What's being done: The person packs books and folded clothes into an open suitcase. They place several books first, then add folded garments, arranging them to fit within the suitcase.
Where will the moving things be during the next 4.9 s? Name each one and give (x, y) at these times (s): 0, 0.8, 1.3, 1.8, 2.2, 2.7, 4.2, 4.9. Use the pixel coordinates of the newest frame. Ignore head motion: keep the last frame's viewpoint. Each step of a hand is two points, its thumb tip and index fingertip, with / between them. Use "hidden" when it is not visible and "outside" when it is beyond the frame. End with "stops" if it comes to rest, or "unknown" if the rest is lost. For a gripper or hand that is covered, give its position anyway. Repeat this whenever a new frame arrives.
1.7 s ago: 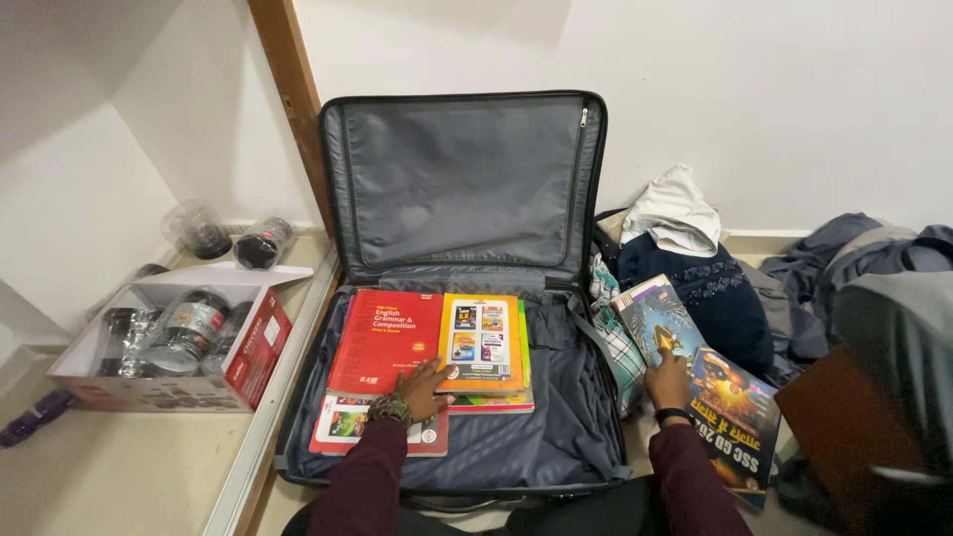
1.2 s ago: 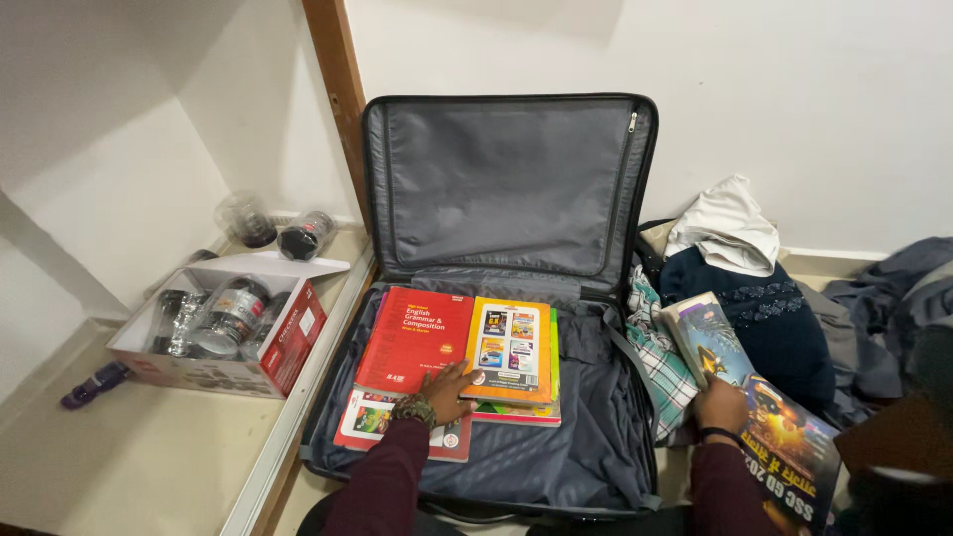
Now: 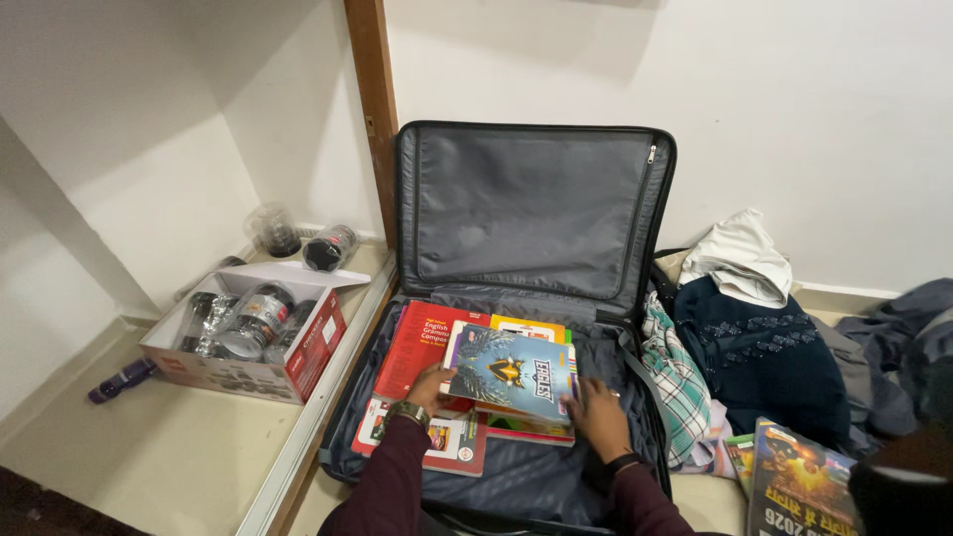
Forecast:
light blue Eagles notebook: (509, 372) (446, 324) (448, 321) (472, 341) stops
dark blue SSC GD 2026 book: (801, 484) (801, 484) (801, 484) (801, 484) (815, 487) (772, 416) (577, 422) (445, 353)
green SSC-GD Hindi book: (742, 459) (742, 459) (742, 459) (742, 459) (746, 450) (764, 426) (617, 463) (569, 424)
left hand: (455, 366)/(460, 362) (394, 346)/(380, 347) (454, 390)/(436, 346) (461, 381)/(470, 348) (464, 372)/(475, 349) (466, 378)/(474, 351) (524, 411)/(523, 398) (429, 372)/(432, 370)
right hand: (557, 400)/(571, 382) (492, 386)/(508, 364) (638, 375)/(648, 360) (718, 455)/(784, 454) (726, 465)/(777, 453) (786, 454)/(797, 448) (632, 471)/(624, 458) (597, 469)/(594, 449)

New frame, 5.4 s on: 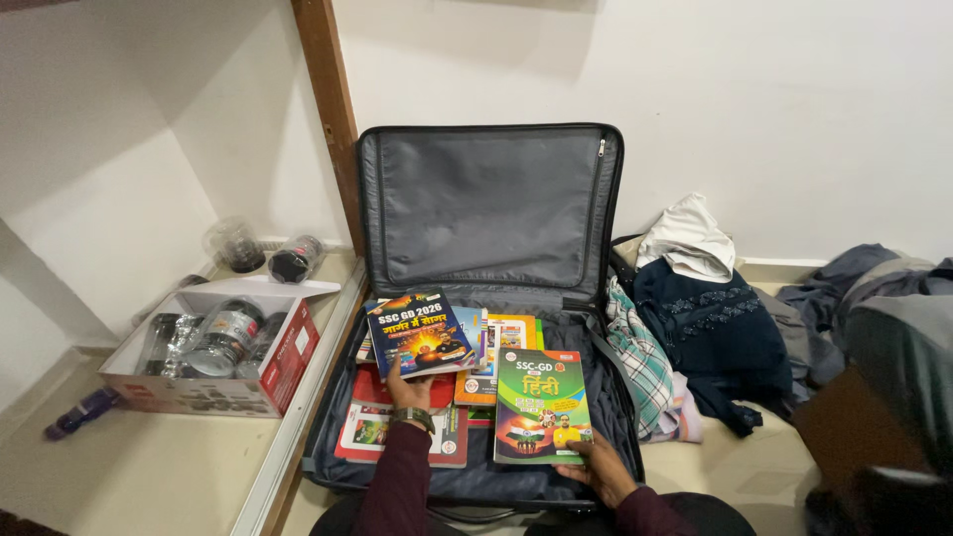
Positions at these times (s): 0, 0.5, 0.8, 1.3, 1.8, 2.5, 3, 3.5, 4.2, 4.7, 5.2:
light blue Eagles notebook: (466, 329) (466, 329) (466, 329) (466, 329) (466, 329) (419, 328) (417, 322) (418, 325) (424, 335) stops
dark blue SSC GD 2026 book: (421, 337) (417, 324) (414, 328) (416, 336) (452, 433) (498, 428) (427, 385) (360, 369) (408, 385) stops
green SSC-GD Hindi book: (542, 405) (501, 372) (503, 349) (504, 350) (509, 353) (509, 353) (509, 353) (509, 353) (509, 353) (508, 354) (505, 364)
left hand: (395, 353)/(401, 347) (389, 344)/(404, 335) (388, 347)/(405, 342) (399, 363)/(399, 358) (403, 438)/(395, 429) (397, 338)/(407, 347) (394, 328)/(415, 334) (392, 333)/(410, 338) (424, 381)/(406, 382) (401, 347)/(415, 365) (409, 362)/(398, 376)
right hand: (573, 442)/(567, 428) (522, 401)/(521, 395) (515, 369)/(512, 365) (529, 396)/(536, 387) (499, 449)/(493, 427) (554, 455)/(544, 439) (461, 404)/(459, 386) (434, 368)/(433, 360) (531, 402)/(543, 377) (528, 394)/(538, 372) (532, 365)/(534, 361)

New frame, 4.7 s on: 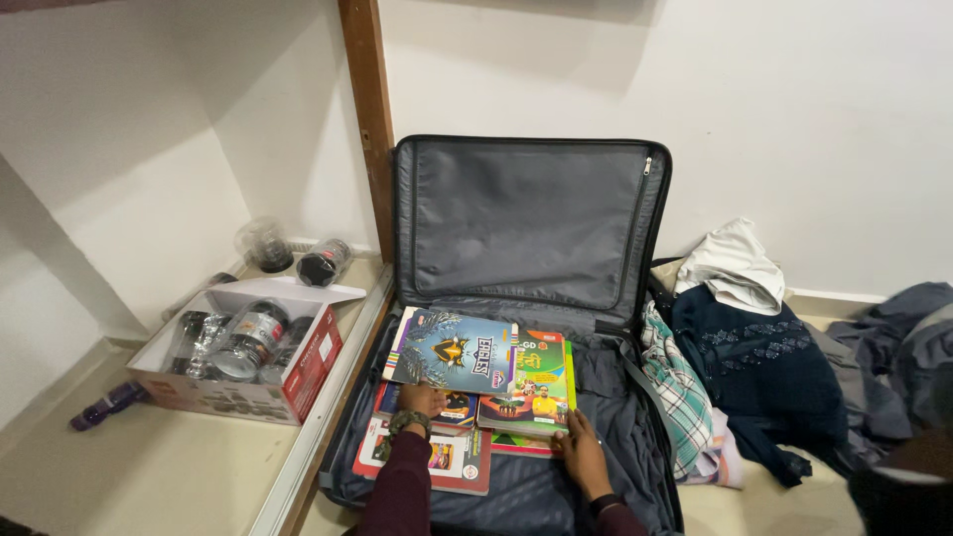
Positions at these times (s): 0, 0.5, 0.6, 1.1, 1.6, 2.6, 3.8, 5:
teal and white plaid cloth: (676, 387) (676, 387) (676, 387) (676, 387) (676, 387) (677, 394) (630, 366) (545, 311)
left hand: (426, 366)/(439, 387) (434, 382)/(422, 396) (429, 379)/(415, 393) (427, 380)/(409, 393) (486, 405)/(477, 393) (506, 448)/(496, 416) (495, 351)/(527, 342) (551, 201)/(563, 210)
right hand: (557, 428)/(568, 404) (563, 397)/(564, 391) (568, 384)/(563, 383) (582, 370)/(556, 373) (614, 419)/(611, 407) (686, 411)/(685, 419) (686, 331)/(662, 314) (609, 216)/(597, 200)

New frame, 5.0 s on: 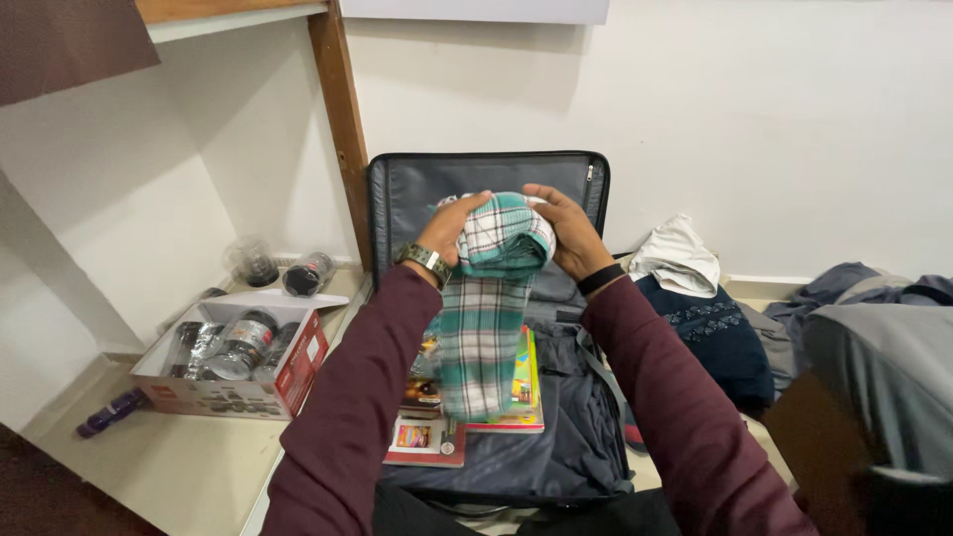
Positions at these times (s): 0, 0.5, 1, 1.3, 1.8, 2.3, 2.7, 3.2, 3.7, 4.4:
teal and white plaid cloth: (491, 283) (506, 407) (513, 410) (498, 359) (505, 362) (556, 387) (564, 376) (562, 385) stops
gray suitcase strap with buckle: (600, 370) (600, 370) (600, 370) (600, 370) (600, 370) (600, 370) (600, 370) (628, 379) (654, 388) (629, 379)
left hand: (488, 193)/(500, 200) (500, 423)/(508, 418) (497, 435)/(513, 437) (459, 340)/(451, 340) (489, 373)/(487, 375) (545, 367)/(547, 362) (554, 357)/(534, 322) (584, 366)/(576, 343) (586, 366)/(576, 344) (581, 359)/(578, 339)
right hand: (533, 201)/(525, 190) (542, 432)/(537, 411) (569, 431)/(556, 422) (544, 337)/(534, 341) (528, 389)/(531, 377) (583, 430)/(578, 394) (579, 412)/(596, 373) (595, 383)/(603, 368) (660, 376)/(663, 375) (554, 420)/(573, 392)

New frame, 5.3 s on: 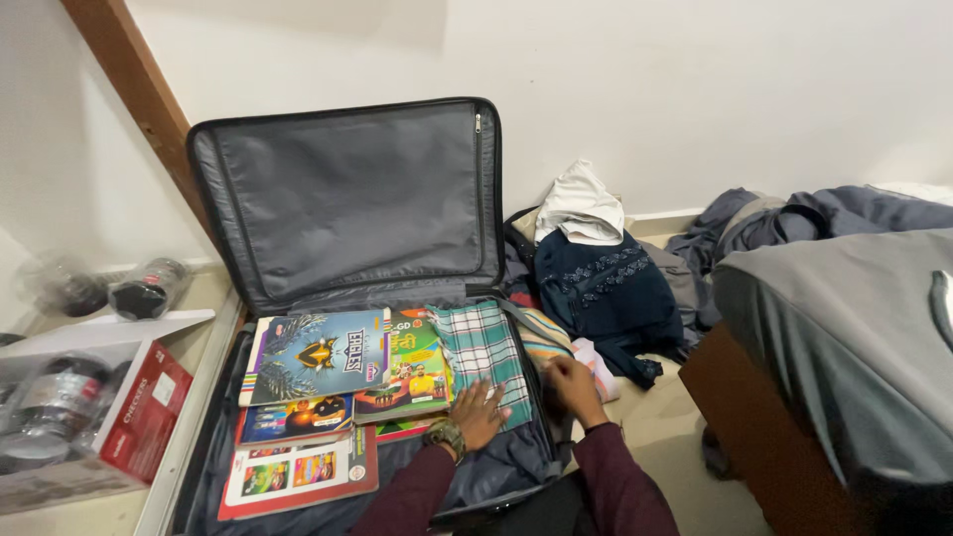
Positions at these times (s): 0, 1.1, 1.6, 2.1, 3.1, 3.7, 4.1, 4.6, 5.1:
multicolored striped towel: (563, 354) (558, 347) (554, 356) (493, 328) (494, 325) (444, 355) (393, 367) (383, 358) (393, 376)
gray suitcase strap with buckle: (548, 348) (466, 364) stops
left hand: (509, 410)/(502, 380) (496, 465)/(497, 416) (497, 440)/(494, 411) (409, 369)/(373, 314) (456, 392)/(421, 340) (259, 375)/(255, 331) (288, 399)/(240, 368) (247, 385)/(221, 378) (191, 398)/(160, 385)
right hand: (541, 367)/(541, 378) (557, 354)/(572, 341) (595, 322)/(598, 317) (557, 214)/(549, 216) (420, 226)/(430, 235) (510, 283)/(500, 274) (473, 412)/(476, 374) (531, 364)/(529, 339) (543, 330)/(547, 313)

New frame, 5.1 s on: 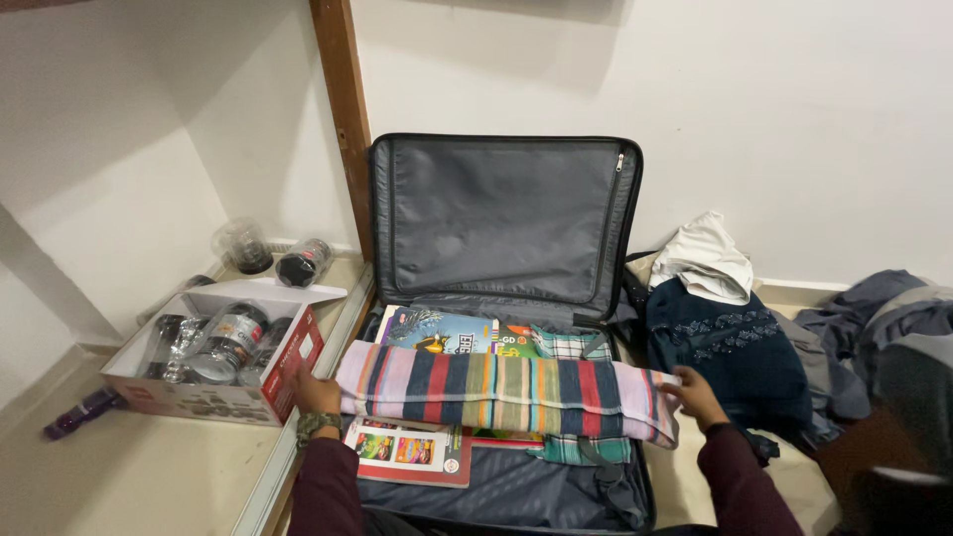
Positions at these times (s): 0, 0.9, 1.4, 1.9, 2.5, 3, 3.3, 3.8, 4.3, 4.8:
multicolored striped towel: (499, 392) (456, 367) (421, 381) (436, 390) (492, 468) (496, 464) (489, 469) (530, 453) (537, 467) (535, 477)
gray suitcase strap with buckle: (591, 453) (591, 453) (591, 453) (591, 453) (584, 415) (667, 417) hidden hidden hidden hidden
left hand: (330, 369)/(310, 352) (338, 351)/(361, 339) (358, 369)/(338, 351) (389, 381)/(366, 385) (444, 452)/(414, 449) (448, 454)/(431, 445) (446, 452)/(438, 446) (469, 430)/(469, 425) (474, 439)/(446, 402) (529, 506)/(527, 455)
right hand: (652, 382)/(656, 366) (361, 356)/(367, 327) (449, 418)/(460, 376) (492, 385)/(506, 365) (596, 477)/(615, 450) (704, 453)/(721, 460) (548, 475)/(584, 452) (604, 455)/(628, 430) (613, 466)/(637, 432) (565, 493)/(569, 449)

